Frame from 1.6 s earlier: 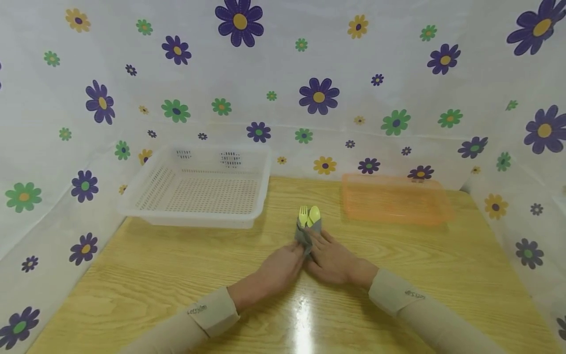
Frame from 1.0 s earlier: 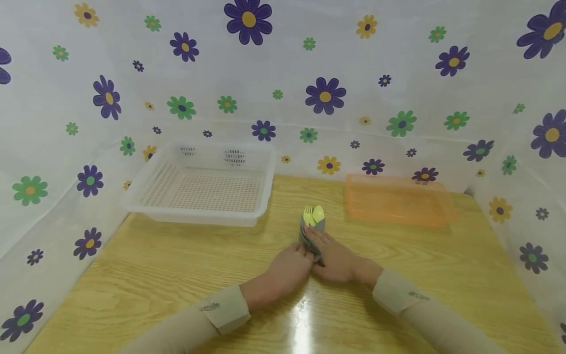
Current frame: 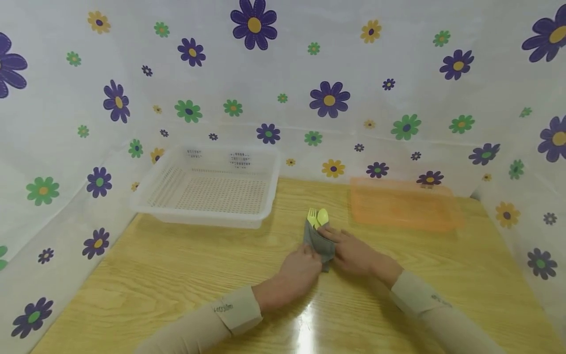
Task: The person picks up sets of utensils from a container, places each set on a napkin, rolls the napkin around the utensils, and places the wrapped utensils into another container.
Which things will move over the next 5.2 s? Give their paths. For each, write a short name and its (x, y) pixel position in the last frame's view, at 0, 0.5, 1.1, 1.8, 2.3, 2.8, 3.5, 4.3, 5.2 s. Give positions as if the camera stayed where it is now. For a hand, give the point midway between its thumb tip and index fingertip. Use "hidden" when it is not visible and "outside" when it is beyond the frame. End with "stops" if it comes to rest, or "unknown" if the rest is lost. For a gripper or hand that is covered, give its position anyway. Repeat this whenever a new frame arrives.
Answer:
gray napkin bundle with yellow utensils: (318, 239) (319, 239) (320, 239) (319, 238) (319, 238) (318, 237) (319, 238) (324, 236) (326, 217)
left hand: (301, 256) (306, 254) (310, 255) (302, 256) (305, 255) (306, 253) (304, 250) (308, 251) (312, 230)
right hand: (312, 240) (318, 248) (325, 245) (330, 258) (324, 253) (316, 252) (315, 256) (317, 254) (317, 235)

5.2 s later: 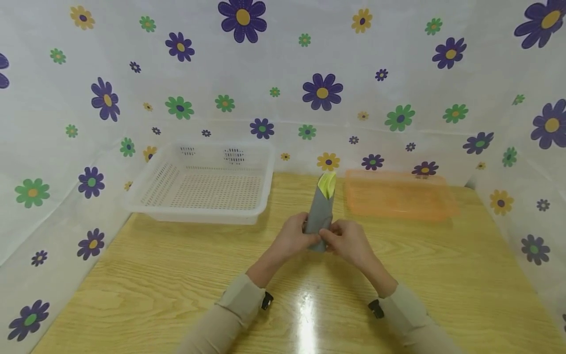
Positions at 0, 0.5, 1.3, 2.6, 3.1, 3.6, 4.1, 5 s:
gray napkin bundle with yellow utensils: (321, 211) (318, 194) (326, 190) (319, 192) (321, 191) (314, 194) (316, 196) (322, 193)
left hand: (307, 225) (310, 210) (315, 207) (309, 201) (311, 200) (308, 200) (310, 202) (312, 209)
right hand: (313, 230) (312, 210) (316, 206) (313, 210) (315, 210) (309, 212) (312, 210) (317, 210)

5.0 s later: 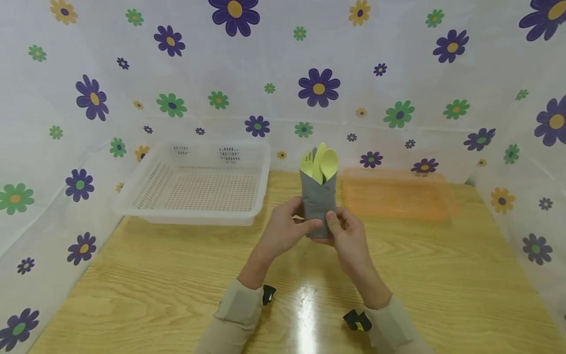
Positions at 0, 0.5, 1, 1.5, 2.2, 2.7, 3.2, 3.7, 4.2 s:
gray napkin bundle with yellow utensils: (319, 194) (320, 192) (321, 192) (322, 190) (317, 190) (318, 193) (317, 193) (291, 186) (243, 161)
left hand: (309, 210) (306, 205) (306, 205) (309, 206) (305, 205) (305, 206) (302, 207) (280, 200) (237, 175)

